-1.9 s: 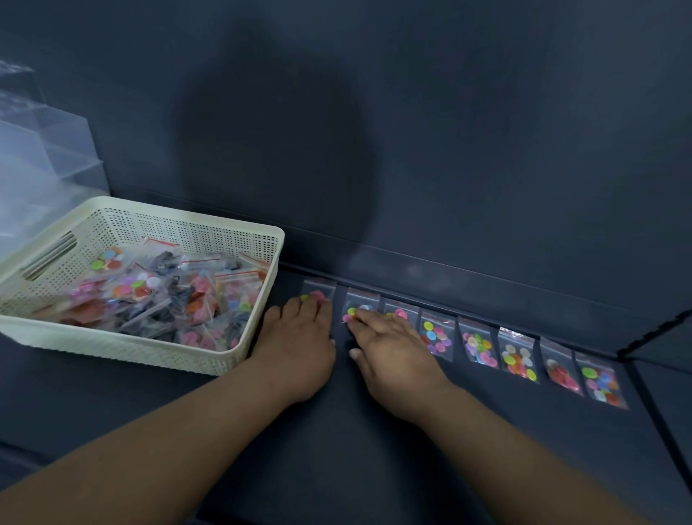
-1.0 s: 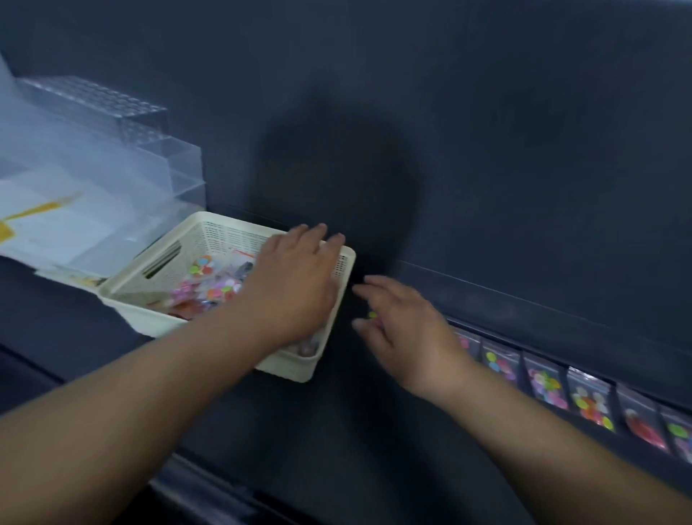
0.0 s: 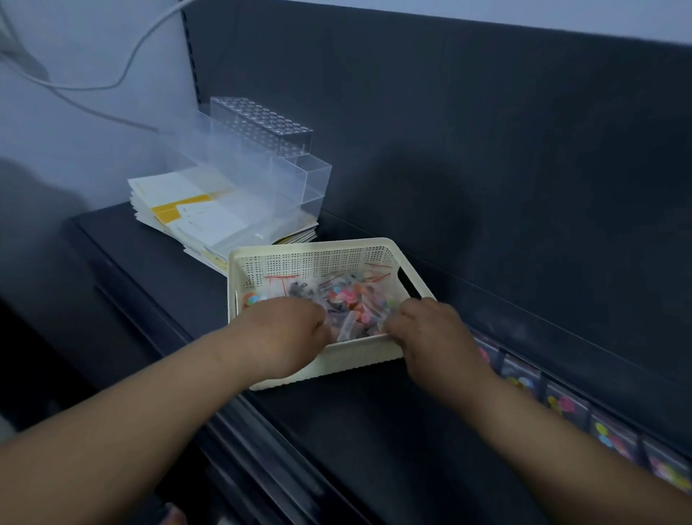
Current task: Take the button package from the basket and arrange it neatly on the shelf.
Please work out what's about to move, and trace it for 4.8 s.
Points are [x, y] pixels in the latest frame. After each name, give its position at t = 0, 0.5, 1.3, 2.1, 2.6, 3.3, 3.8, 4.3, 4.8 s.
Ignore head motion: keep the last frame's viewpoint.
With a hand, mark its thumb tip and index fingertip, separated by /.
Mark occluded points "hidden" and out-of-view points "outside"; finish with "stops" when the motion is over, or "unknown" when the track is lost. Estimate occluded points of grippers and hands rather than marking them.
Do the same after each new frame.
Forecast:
cream perforated plastic basket: [324, 308] [299, 300] stops
clear bag of mostly orange buttons: hidden hidden [332, 269] [360, 234] [495, 301] [529, 407] [503, 409] [471, 417] [468, 405]
clear bag of green and pink buttons: hidden hidden hidden [350, 232] [454, 281] hidden hidden [428, 373] [423, 368]
clear bag of pink, red, blue and white buttons: hidden hidden hidden hidden [437, 306] hidden hidden [403, 407] [397, 398]
left hand: [332, 318]/[307, 339] [324, 305]/[313, 317] [320, 270]/[318, 268] [344, 242]/[347, 242] [446, 298]/[449, 291] [500, 356]/[495, 376] [483, 417]/[470, 415] [423, 355]/[416, 345] [409, 356]/[408, 343]
right hand: [413, 355]/[391, 342] [398, 289]/[390, 278] [348, 265]/[339, 270] [367, 245]/[370, 228] [490, 294]/[483, 289] [521, 380]/[522, 381] [501, 376]/[508, 381] [483, 411]/[473, 397] [471, 422]/[452, 393]

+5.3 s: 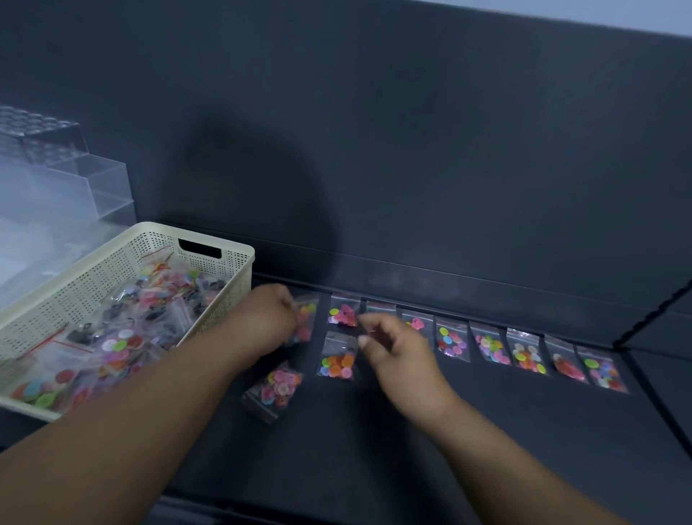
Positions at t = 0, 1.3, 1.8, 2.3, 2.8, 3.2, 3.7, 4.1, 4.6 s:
clear bag of green and pink buttons: [304, 319] [373, 361] [379, 361] stops
left hand: [296, 320]/[299, 318] [342, 357]/[353, 348] [352, 351]/[358, 337] [433, 366]/[432, 328] [456, 366]/[452, 325] [483, 380]/[478, 336] [517, 387]/[511, 342] [523, 387]/[516, 343] [510, 372]/[502, 322]
right hand: [362, 334]/[352, 321] [384, 375]/[367, 352] [413, 355]/[403, 330] [443, 362]/[442, 331] [473, 361]/[479, 331] [513, 367]/[520, 339] [547, 367]/[552, 340] [546, 373]/[550, 347] [543, 367]/[543, 337]

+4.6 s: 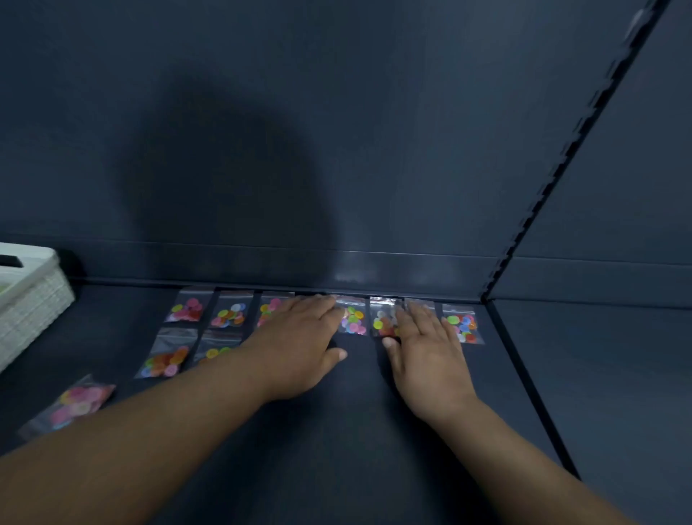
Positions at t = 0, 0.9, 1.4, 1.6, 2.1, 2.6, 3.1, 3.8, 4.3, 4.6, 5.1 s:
clear bag of pink, red, blue and white buttons: [70, 407] [77, 408] [74, 407] [95, 379] [222, 373] [258, 380] [259, 362] hidden hidden hidden hidden
left hand: [350, 344]/[349, 293] [45, 436]/[52, 403] [54, 418]/[23, 422] [86, 377]/[77, 382] [218, 407]/[224, 375] [195, 372]/[204, 359] [216, 398]/[233, 348] [99, 329]/[112, 264] outside outside outside
right hand: [387, 332]/[396, 301] [72, 421]/[69, 375] [78, 412]/[54, 428] [89, 410]/[61, 392] [216, 367]/[219, 369] [266, 369]/[278, 350] [251, 390]/[250, 350] [123, 344]/[122, 302] outside outside outside

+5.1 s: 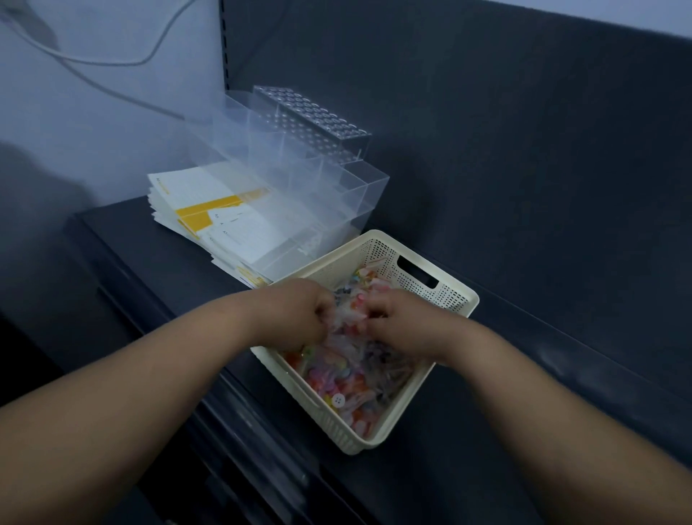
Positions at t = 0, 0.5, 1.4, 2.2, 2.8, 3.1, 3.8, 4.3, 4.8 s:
clear bag of mostly pink buttons: [355, 311] [436, 303] outside outside outside outside outside stops
clear bag of blue, green and red buttons: [336, 317] [398, 313] [659, 520] outside outside outside outside outside outside
left hand: [321, 327]/[320, 332] [411, 283]/[411, 289] outside/[674, 503] outside outside outside outside outside outside
right hand: [355, 325]/[354, 332] [425, 301]/[409, 290] outside outside outside outside outside outside outside

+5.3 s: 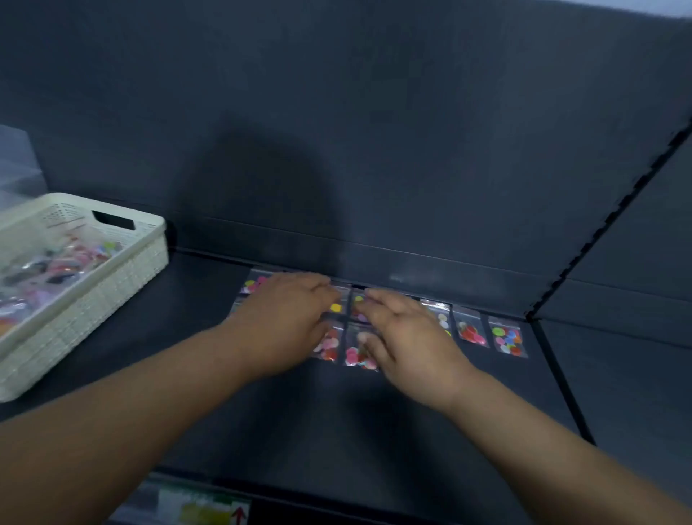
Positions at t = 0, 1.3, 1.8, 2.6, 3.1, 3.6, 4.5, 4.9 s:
clear bag of yellow, white and purple buttons: hidden hidden outside [87, 262] [356, 297] [452, 366] [440, 362] [454, 370]
clear bag of blue, orange and purple buttons: hidden hidden hidden [77, 251] [329, 307] [408, 334] [414, 340] [445, 343]
left hand: [331, 324]/[336, 300] outside outside [94, 223]/[96, 223] [344, 301]/[335, 281] [393, 341]/[396, 326] [408, 332]/[412, 321] [449, 337]/[450, 318]
right hand: [360, 334]/[354, 301] outside outside [108, 264]/[103, 244] [339, 307]/[344, 298] [446, 365]/[457, 358] [439, 372]/[430, 350] [450, 345]/[450, 332]

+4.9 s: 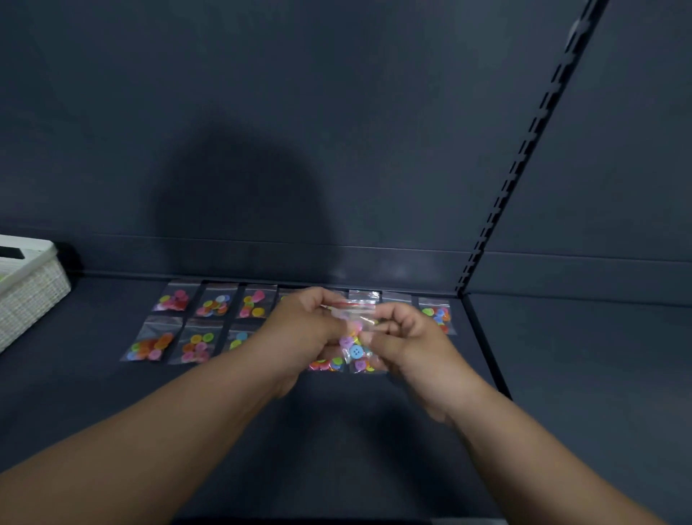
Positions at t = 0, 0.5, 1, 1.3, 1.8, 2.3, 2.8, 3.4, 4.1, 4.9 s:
clear bag of blue, orange and purple buttons: [354, 333] [397, 331] [411, 339] [418, 339] [414, 365] [400, 355] hidden hidden hidden hidden
left hand: [356, 327]/[355, 308] [398, 344]/[391, 330] [408, 351]/[407, 340] [410, 360]/[406, 348] [372, 360]/[375, 357] [375, 371]/[381, 354] [365, 349]/[375, 318] [100, 288]/[100, 235] outside outside
right hand: [359, 334]/[360, 321] [399, 336]/[403, 318] [420, 339]/[426, 323] [428, 339]/[433, 324] [424, 374]/[409, 370] [400, 366]/[388, 348] [389, 345]/[375, 328] [136, 297]/[132, 252] outside outside

